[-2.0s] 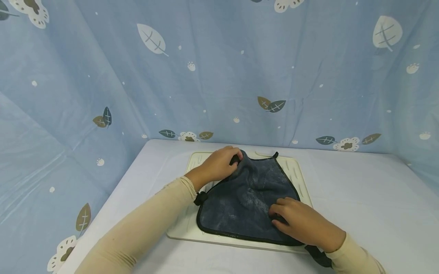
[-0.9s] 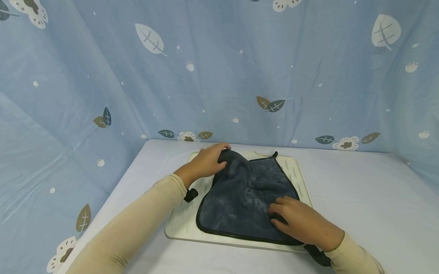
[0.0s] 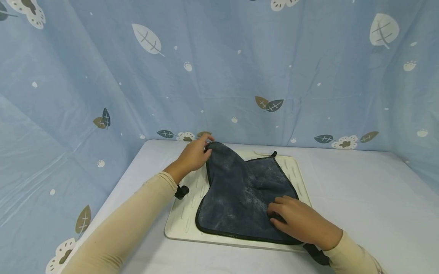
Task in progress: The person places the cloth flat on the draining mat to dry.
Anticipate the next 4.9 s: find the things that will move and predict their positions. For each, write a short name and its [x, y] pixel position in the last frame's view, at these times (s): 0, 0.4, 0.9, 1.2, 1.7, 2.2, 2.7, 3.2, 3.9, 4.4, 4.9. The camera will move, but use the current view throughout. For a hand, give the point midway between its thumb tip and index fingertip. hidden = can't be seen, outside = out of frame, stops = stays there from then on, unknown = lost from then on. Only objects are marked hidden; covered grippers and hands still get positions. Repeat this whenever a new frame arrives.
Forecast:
left hand: [212, 145] [210, 142] [208, 152] [209, 155] [225, 170] [233, 209] [232, 218] unknown
right hand: [269, 222] [269, 222] [269, 222] [268, 222] [269, 223] [269, 223] [268, 222] [274, 200] [278, 172] [272, 172] [270, 171]

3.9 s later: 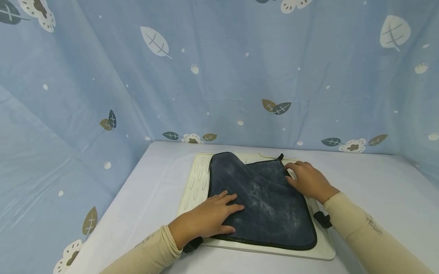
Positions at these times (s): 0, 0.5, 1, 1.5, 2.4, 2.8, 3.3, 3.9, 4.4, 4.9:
right hand: [285, 175] [279, 175] [277, 174] [279, 173] [288, 173] [289, 175] [287, 176] [269, 210] [266, 235] [272, 249]

